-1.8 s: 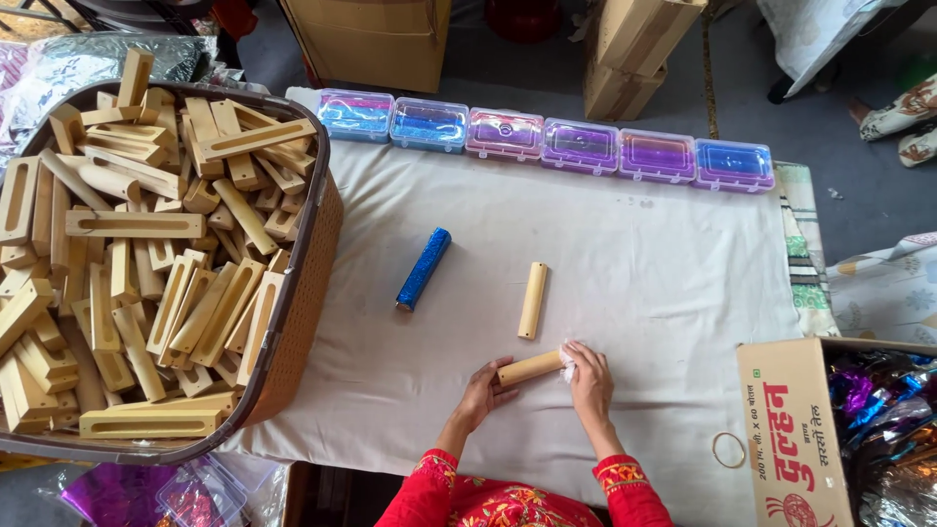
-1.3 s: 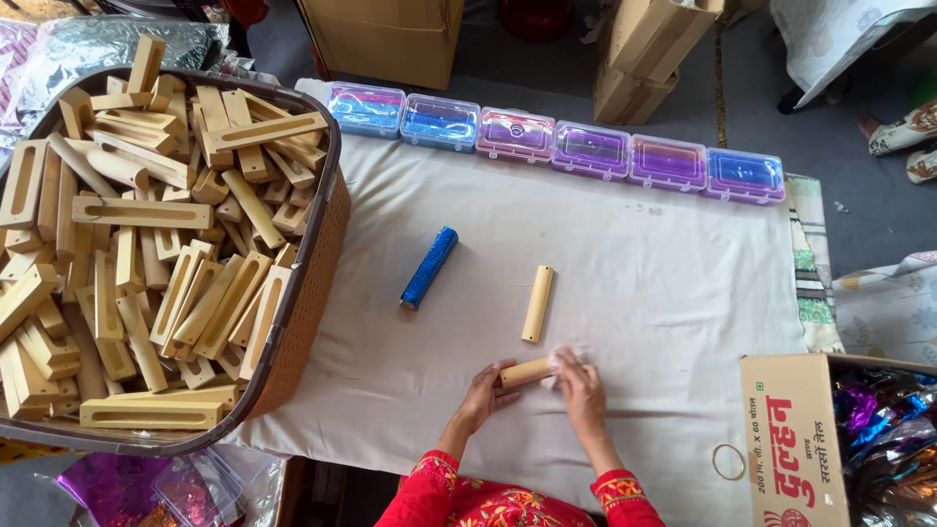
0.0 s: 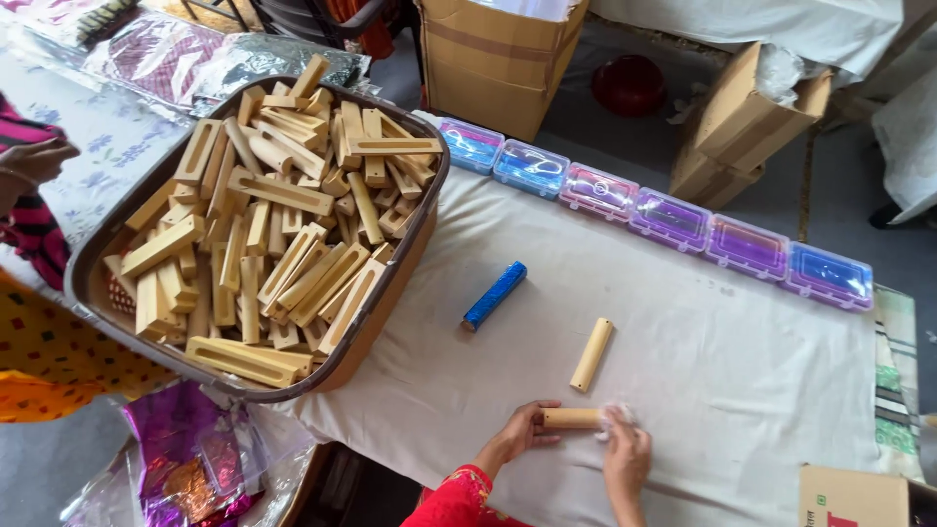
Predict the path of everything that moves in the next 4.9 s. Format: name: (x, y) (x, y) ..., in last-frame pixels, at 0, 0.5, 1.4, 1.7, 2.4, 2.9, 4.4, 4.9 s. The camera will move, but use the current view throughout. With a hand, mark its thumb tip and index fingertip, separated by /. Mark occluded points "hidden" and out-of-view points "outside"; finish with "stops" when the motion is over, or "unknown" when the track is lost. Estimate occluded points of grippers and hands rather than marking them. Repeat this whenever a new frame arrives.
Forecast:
slotted wooden block: (575, 419) (579, 418) (592, 412) (584, 406) (595, 412) stops
small white cloth: (611, 420) (614, 420) (623, 421) (625, 416) (595, 412) (589, 423) (608, 417) (595, 418)
left hand: (538, 411)/(557, 404) (545, 405)/(558, 405) (558, 436)/(562, 415) (550, 418)/(546, 403) stops
right hand: (612, 433)/(609, 407) (622, 433)/(617, 402) (626, 428)/(636, 411) (628, 426)/(638, 408) (593, 421)/(592, 402) (588, 430)/(589, 418) (613, 434)/(608, 419) (600, 430)/(597, 415)

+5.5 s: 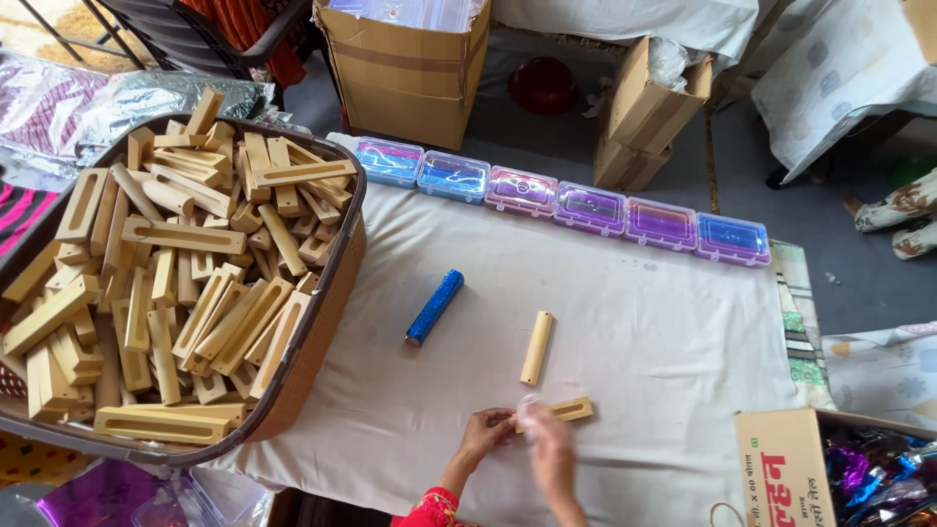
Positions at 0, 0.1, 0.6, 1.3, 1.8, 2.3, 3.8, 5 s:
small white cloth: (529, 411) (523, 418) (525, 417) (578, 410) (578, 412) (579, 399) (583, 395) (561, 408)
right hand: (540, 433)/(528, 410) (544, 441)/(523, 418) (545, 438)/(522, 415) (574, 424)/(570, 408) (576, 422)/(571, 408) (587, 423)/(583, 394) (584, 417)/(577, 387) (564, 421)/(564, 401)

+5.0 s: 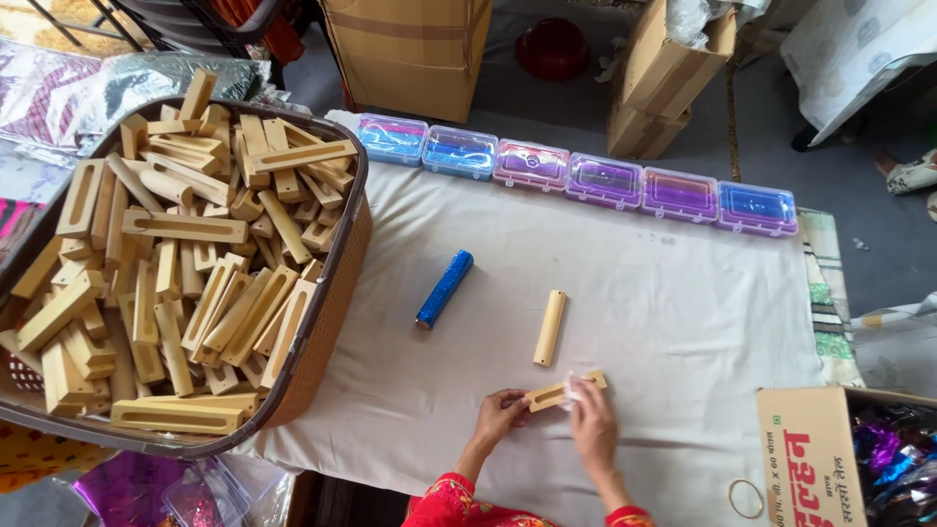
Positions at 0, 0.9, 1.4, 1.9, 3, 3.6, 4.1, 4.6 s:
small white cloth: (572, 388) (588, 383) (572, 397) (584, 378) (572, 385) (587, 379) (543, 392) (611, 387)
left hand: (527, 398)/(529, 393) (526, 397)/(530, 393) (527, 398)/(532, 394) (525, 397)/(528, 393) (529, 412)/(525, 393) (534, 416)/(529, 396) (526, 401)/(516, 387) (529, 407)/(521, 396)
right hand: (576, 401)/(576, 381) (591, 409)/(579, 379) (579, 407)/(570, 389) (587, 409)/(568, 374) (573, 409)/(565, 377) (586, 402)/(576, 376) (541, 423)/(534, 395) (612, 399)/(613, 376)

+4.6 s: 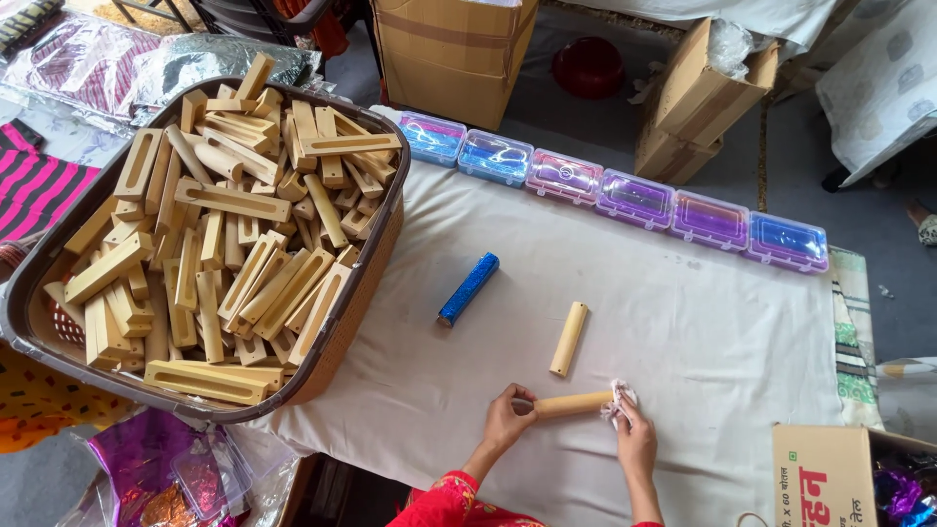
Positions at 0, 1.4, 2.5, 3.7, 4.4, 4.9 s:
slotted wooden block: (575, 403) (568, 401) (521, 361) (491, 330) stops
slotted wooden block: (568, 338) (568, 338) (568, 338) (562, 366) (574, 396) (572, 405)
small white cloth: (619, 401) (562, 410) (632, 423) (626, 422) (551, 390) (538, 405)
left hand: (537, 412)/(529, 400) (534, 422)/(535, 396) (496, 399)/(490, 368) (537, 380)/(542, 373) (537, 397)/(543, 400) (533, 402)/(540, 402)
right hand: (619, 413)/(622, 390) (563, 420)/(559, 401) (634, 435)/(630, 419) (620, 438)/(625, 423) (556, 407)/(553, 394) (542, 423)/(543, 413)

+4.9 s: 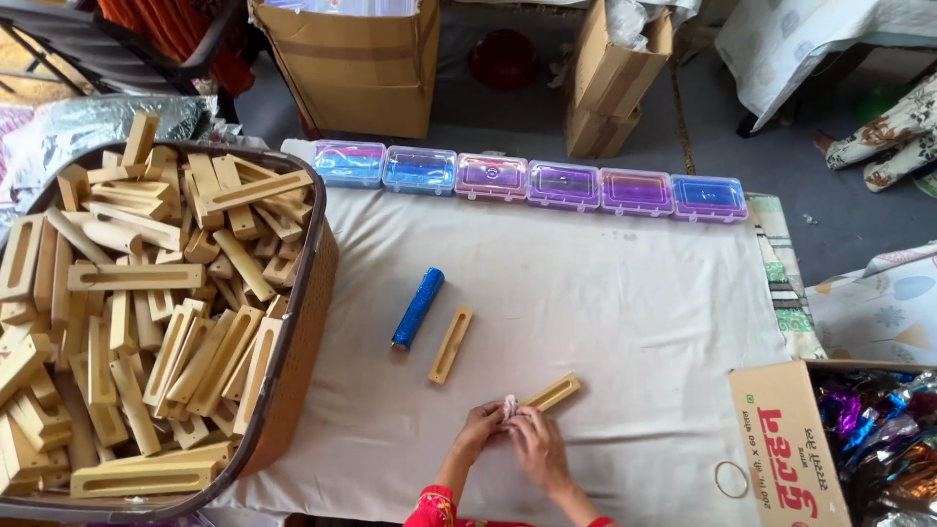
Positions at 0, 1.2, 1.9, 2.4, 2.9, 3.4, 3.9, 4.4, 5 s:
small white cloth: (508, 410) (560, 391) (544, 382) (555, 369) (557, 398) (557, 392) (562, 396) (557, 378) (560, 376)
right hand: (515, 427)/(515, 417) (564, 405)/(559, 393) (545, 408)/(542, 388) (555, 392)/(549, 375) (560, 407)/(558, 392) (560, 401)/(559, 388) (563, 403)/(562, 389) (561, 399)/(556, 368) (562, 396)/(559, 369)

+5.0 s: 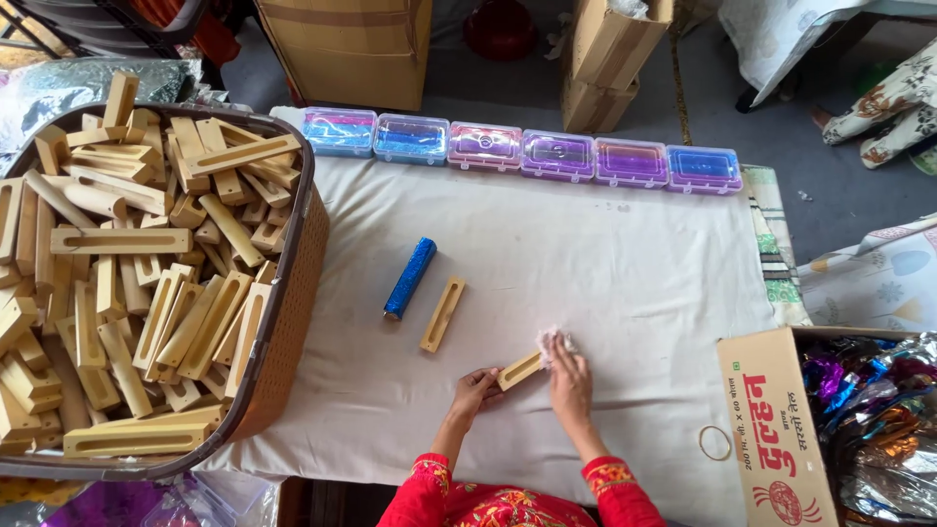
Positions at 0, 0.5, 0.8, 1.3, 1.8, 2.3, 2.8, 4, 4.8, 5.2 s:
small white cloth: (552, 346) (554, 364) (585, 366) (587, 367) (532, 363) (513, 375) (505, 374) (507, 373) (538, 356) (506, 375)
left hand: (495, 369)/(504, 371) (500, 372)/(507, 373) (497, 367)/(498, 364) (500, 387)/(496, 365) (506, 384)/(506, 372) stops
right hand: (554, 366)/(551, 339) (561, 370)/(560, 357) (586, 382)/(586, 362) (581, 376)/(583, 365) (546, 382)/(526, 358) (533, 393)/(509, 366) (527, 393)/(507, 364) (526, 392)/(505, 365) (551, 377)/(533, 350) (521, 402)/(503, 374)

